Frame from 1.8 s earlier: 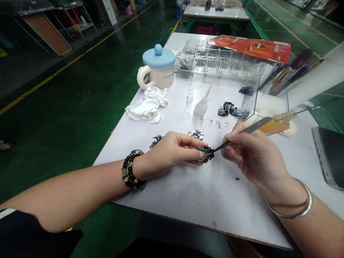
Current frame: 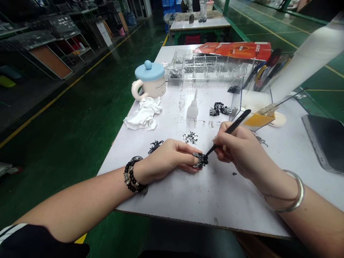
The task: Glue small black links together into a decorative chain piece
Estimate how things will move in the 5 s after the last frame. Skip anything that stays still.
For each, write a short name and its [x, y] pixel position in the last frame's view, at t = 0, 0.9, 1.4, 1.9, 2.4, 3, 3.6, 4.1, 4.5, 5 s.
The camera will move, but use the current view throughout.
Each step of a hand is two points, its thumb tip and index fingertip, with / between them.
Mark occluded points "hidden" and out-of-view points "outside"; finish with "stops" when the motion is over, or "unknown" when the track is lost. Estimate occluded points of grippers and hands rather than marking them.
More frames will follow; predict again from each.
black and silver link assembly: [200, 161] [200, 155] [201, 154] [199, 155] [200, 157] [208, 164] [209, 168] [210, 171] [210, 173] [214, 179]
black tweezers: [228, 132] [216, 140] [203, 134] stops
small thin black link: hidden hidden hidden hidden hidden hidden [159, 173] [177, 149] [217, 158] [216, 168]
left hand: [201, 163]/[206, 156] [200, 158]/[202, 149] [200, 156]/[205, 147] [201, 159]/[205, 149] [202, 160]/[205, 151] [203, 166]/[199, 154] unknown
right hand: [212, 140]/[227, 142] [228, 134]/[215, 135] [206, 159]/[200, 145] [204, 159]/[203, 150] [204, 164]/[202, 152] [216, 170]/[208, 153] [165, 169]/[163, 171] [183, 152]/[180, 153] [227, 160]/[223, 161] [222, 166]/[224, 173]

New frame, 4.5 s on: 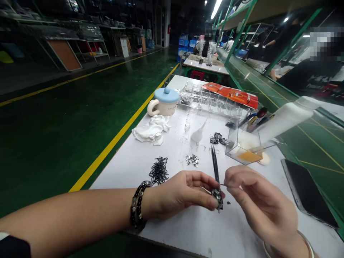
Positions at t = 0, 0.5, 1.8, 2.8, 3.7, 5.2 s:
black and silver link assembly: [217, 199] [220, 205] [219, 207] [218, 211] [223, 217] [211, 182]
small thin black link: [223, 185] [222, 195] [221, 200] hidden hidden hidden
tiny dark grey link: hidden hidden hidden hidden [244, 179] [225, 188]
left hand: [218, 208]/[218, 187] [220, 216]/[222, 194] [219, 223]/[218, 200] [218, 236]/[216, 208] [222, 223]/[225, 206] [212, 184]/[215, 176]
right hand: [230, 188]/[229, 189] [228, 193]/[229, 200] [224, 200]/[227, 206] [225, 211]/[216, 210] [245, 181]/[244, 184] [232, 187]/[230, 192]

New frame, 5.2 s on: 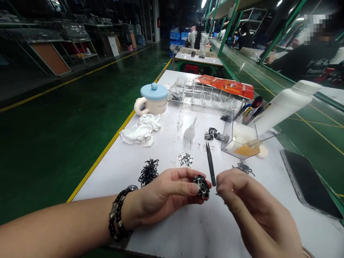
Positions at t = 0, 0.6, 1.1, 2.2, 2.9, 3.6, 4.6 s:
black and silver link assembly: [202, 187] [203, 192] [202, 187] [202, 188] [203, 194] [200, 198] [194, 192]
tiny dark grey link: [217, 193] [210, 190] [208, 187] hidden hidden hidden hidden
left hand: [202, 190]/[207, 179] [203, 195]/[209, 183] [203, 189]/[208, 181] [202, 190]/[210, 183] [198, 207]/[212, 180] [192, 201]/[209, 198] [186, 199]/[190, 197]
right hand: [225, 191]/[222, 198] [216, 187]/[214, 195] [215, 188]/[213, 198] [215, 200]/[216, 175] [210, 199]/[203, 190] [205, 197]/[200, 199] [197, 195]/[201, 194]

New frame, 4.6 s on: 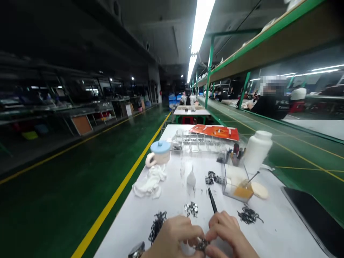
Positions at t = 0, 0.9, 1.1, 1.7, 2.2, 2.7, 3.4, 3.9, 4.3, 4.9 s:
black and silver link assembly: [202, 245] [202, 224] [203, 225] [202, 228] [203, 233] [204, 238] [205, 238] [205, 234] stops
left hand: [197, 256]/[200, 253] [202, 226]/[205, 230] [204, 226]/[207, 230] [203, 230]/[208, 232] [205, 237]/[207, 237] [204, 239]/[206, 239] [206, 240]/[208, 243] [207, 238]/[208, 237] stops
right hand: [204, 247]/[209, 247] [198, 239]/[205, 231] [199, 238]/[205, 231] [202, 240]/[208, 235] [199, 242]/[208, 237] [202, 248]/[203, 237] [201, 247]/[201, 232] [204, 246]/[202, 227] [206, 246]/[203, 228] [206, 250]/[202, 228]

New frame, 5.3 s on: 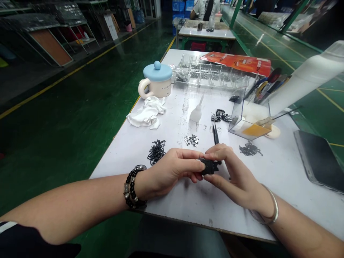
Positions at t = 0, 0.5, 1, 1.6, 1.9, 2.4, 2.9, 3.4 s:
black and silver link assembly: [209, 166] [203, 167] stops
small translucent glue bottle: [196, 114] [196, 114] [217, 108] [249, 140] [247, 141] [249, 142] [252, 145] [247, 147]
left hand: [209, 169]/[215, 164] [204, 168]/[204, 167] [200, 165]/[202, 165] [202, 168]/[204, 170] stops
right hand: [208, 173]/[208, 162] [210, 138]/[214, 122] [218, 101]/[224, 109] [240, 135]/[245, 143] [237, 138]/[246, 150] [238, 139]/[250, 154] [246, 141]/[248, 151] [235, 145]/[240, 154]

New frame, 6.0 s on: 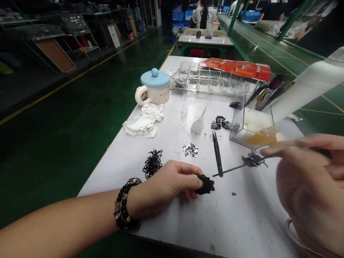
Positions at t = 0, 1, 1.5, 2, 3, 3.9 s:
thin metal rod tool: hidden [254, 171] outside [284, 173] [263, 179] [259, 173]

